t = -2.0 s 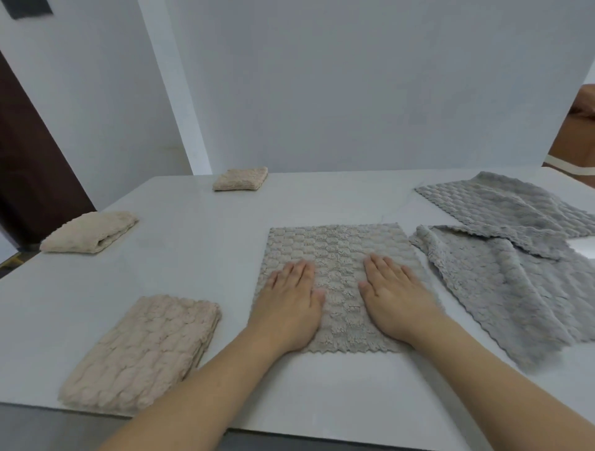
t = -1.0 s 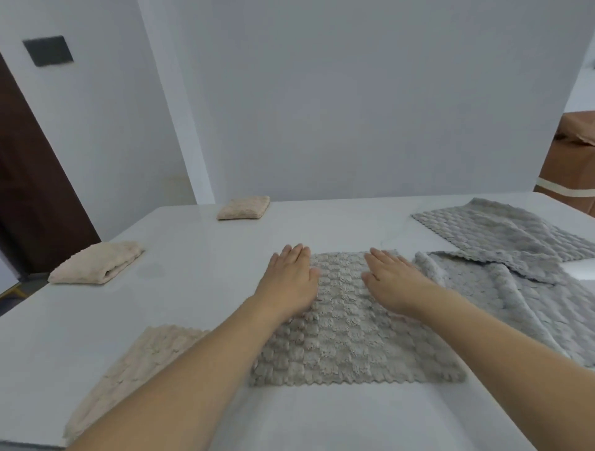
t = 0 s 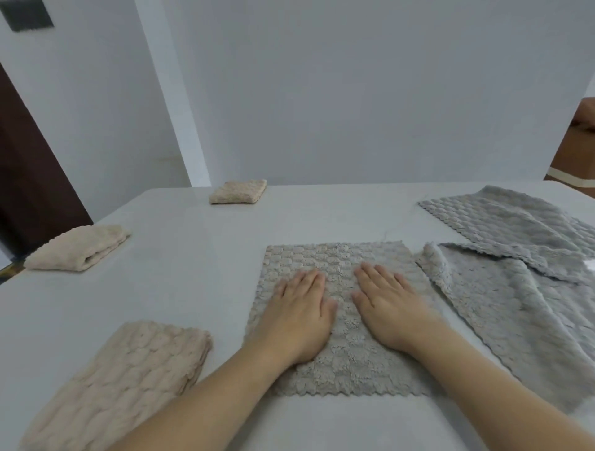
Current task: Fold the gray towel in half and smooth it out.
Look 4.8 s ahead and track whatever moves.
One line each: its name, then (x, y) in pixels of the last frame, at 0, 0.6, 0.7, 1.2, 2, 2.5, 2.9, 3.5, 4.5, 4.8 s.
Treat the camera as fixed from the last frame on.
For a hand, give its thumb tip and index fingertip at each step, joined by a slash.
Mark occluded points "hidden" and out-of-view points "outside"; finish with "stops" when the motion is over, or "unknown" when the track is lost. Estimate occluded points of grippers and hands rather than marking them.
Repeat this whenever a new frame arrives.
gray textured towel: (344, 312) (344, 312) (344, 312) (351, 333) (363, 318) (367, 321) (369, 324) (368, 322) (359, 318) (361, 319)
left hand: (334, 294)/(322, 265) (302, 353)/(294, 308) (298, 360)/(295, 316) (305, 383)/(311, 404) (310, 281)/(307, 284) (308, 278)/(304, 285) (306, 292)/(306, 293) (306, 291)/(305, 292) (313, 269)/(306, 278) (319, 265)/(316, 262)
right hand: (355, 287)/(357, 262) (377, 350)/(381, 308) (389, 356)/(398, 310) (425, 403)/(410, 395) (409, 287)/(416, 290) (411, 282)/(416, 285) (411, 290)/(422, 296) (409, 285)/(423, 291) (421, 280)/(420, 268) (422, 276)/(426, 280)

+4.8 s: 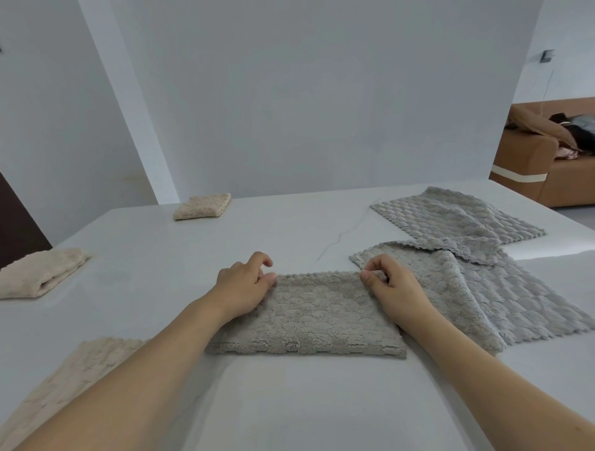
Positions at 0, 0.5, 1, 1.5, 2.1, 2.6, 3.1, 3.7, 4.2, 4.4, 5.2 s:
gray textured towel: (314, 315) (319, 319) (318, 317) (322, 310) (320, 312) (314, 310) (307, 313) (307, 313) (291, 317) (290, 319) (278, 309)
left hand: (273, 269)/(272, 267) (299, 282)/(297, 283) (293, 275)/(288, 279) (294, 276)/(288, 278) (288, 267)/(284, 258) (321, 322)/(312, 280) (279, 303)/(277, 277) (276, 295)/(276, 272) (248, 314)/(239, 291) (245, 313)/(235, 286) (234, 348)/(240, 328)
right hand: (362, 270)/(366, 274) (359, 276)/(362, 275) (367, 274)/(365, 278) (372, 271)/(371, 272) (370, 276)/(366, 273) (379, 268)/(369, 259) (335, 300)/(342, 273) (338, 300)/(343, 273) (322, 291)/(333, 270) (326, 285)/(333, 264) (291, 269)/(300, 253)

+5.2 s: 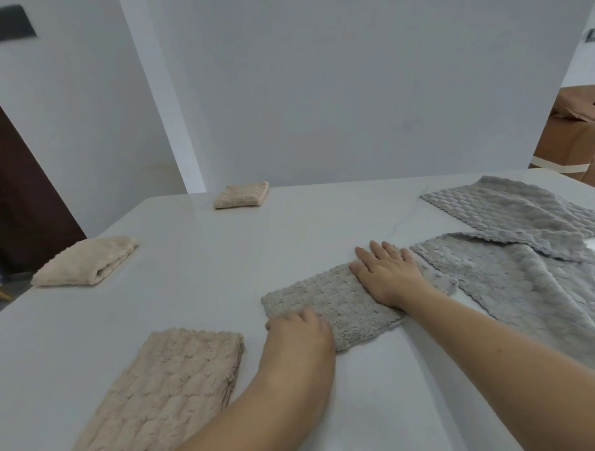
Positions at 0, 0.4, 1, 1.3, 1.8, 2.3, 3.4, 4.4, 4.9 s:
gray textured towel: (346, 303) (340, 310) (370, 341) (374, 337) (371, 310) (365, 304) (366, 302) (365, 308) (352, 296)
left hand: (311, 344)/(312, 323) (321, 376)/(317, 377) (323, 392)/(347, 385) (344, 338)/(344, 351) (360, 275)/(360, 276) (348, 267)/(352, 272) (353, 293)/(347, 302) (340, 318)/(345, 302) (396, 330)/(372, 305)
right hand: (354, 261)/(358, 244) (369, 289)/(360, 277) (391, 311)/(382, 288) (404, 305)/(393, 302) (402, 301)/(421, 315) (402, 267)/(403, 276) (385, 271)/(388, 267) (384, 275)/(385, 277) (383, 277)/(386, 279)

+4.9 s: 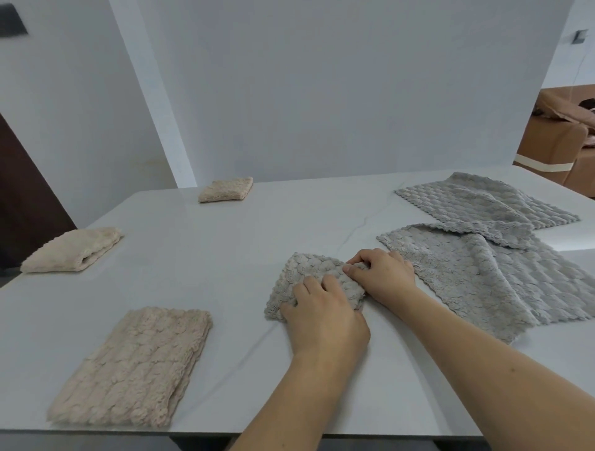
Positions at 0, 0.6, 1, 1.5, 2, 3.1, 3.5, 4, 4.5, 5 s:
gray textured towel: (313, 279) (318, 278) (324, 289) (328, 292) (327, 297) (331, 283) (330, 279) (341, 250) (342, 249) (337, 269)
left hand: (348, 308)/(329, 287) (341, 325)/(319, 293) (332, 304)/(321, 302) (345, 324)/(319, 291) (329, 277)/(322, 291) (303, 248)/(289, 252) (303, 243)/(292, 265) (314, 223)/(306, 214) (311, 214)/(305, 227) (308, 235)/(297, 244)
right hand: (344, 263)/(348, 265) (343, 266)/(349, 270) (343, 266)/(349, 270) (342, 258)/(357, 264) (348, 248)/(364, 267) (360, 230)/(357, 248) (341, 246)/(348, 246) (361, 231)/(355, 235) (375, 222)/(378, 240) (359, 240)/(369, 249)

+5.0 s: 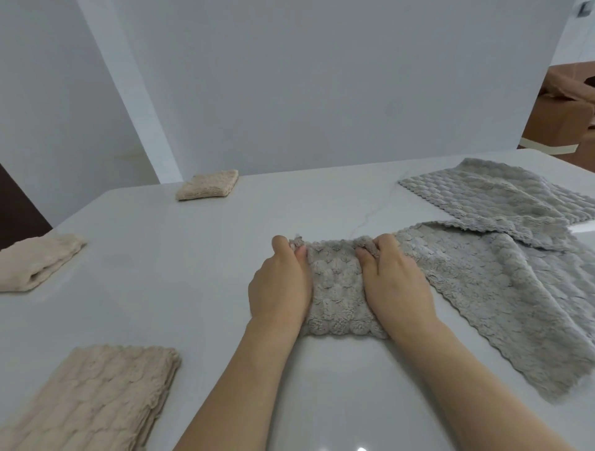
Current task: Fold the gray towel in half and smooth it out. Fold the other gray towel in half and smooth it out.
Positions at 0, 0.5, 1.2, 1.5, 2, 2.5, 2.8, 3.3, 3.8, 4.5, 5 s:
gray textured towel: (337, 288) (339, 291) (341, 178) (352, 166) stops
gray textured towel: (516, 290) (516, 290) (516, 290) (516, 290) (516, 290) (514, 288) (497, 306) (354, 285) stops
left hand: (300, 241)/(287, 253) (298, 268)/(291, 272) (314, 172)/(308, 170) (326, 163)/(325, 161) (319, 158)/(306, 165) (410, 247)/(397, 248) (365, 217)/(362, 208) (211, 191)/(213, 189) (291, 207)/(287, 188) (294, 232)/(282, 217) (313, 251)/(301, 229)
right hand: (362, 246)/(375, 258) (363, 249)/(376, 261) (364, 163)/(367, 171) (374, 158)/(371, 159) (381, 150)/(384, 147) (432, 233)/(420, 223) (474, 201)/(472, 205) (450, 195)/(449, 185) (385, 195)/(382, 194) (388, 217)/(399, 202) (371, 242)/(375, 221)

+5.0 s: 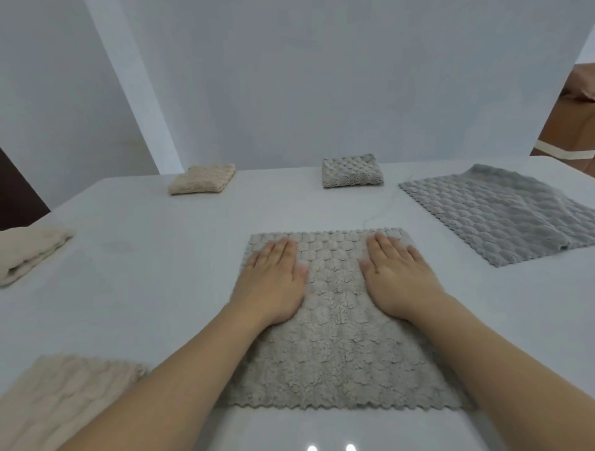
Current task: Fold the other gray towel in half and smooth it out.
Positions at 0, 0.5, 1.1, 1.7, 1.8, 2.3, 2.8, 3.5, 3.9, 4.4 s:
left hand: (302, 261)/(292, 234) (273, 258)/(259, 232) (297, 305)/(286, 269) (318, 241)/(314, 224) (317, 244)/(312, 226) (273, 248)/(266, 228) (313, 266)/(300, 239) (277, 260)/(263, 232) (309, 309)/(299, 271) (280, 227)/(280, 216)
right hand: (365, 254)/(371, 231) (390, 248)/(400, 224) (384, 302)/(387, 267) (339, 242)/(341, 223) (342, 245)/(342, 225) (389, 245)/(390, 224) (354, 266)/(356, 240) (402, 255)/(407, 227) (366, 305)/(368, 270) (363, 231)/(367, 205)

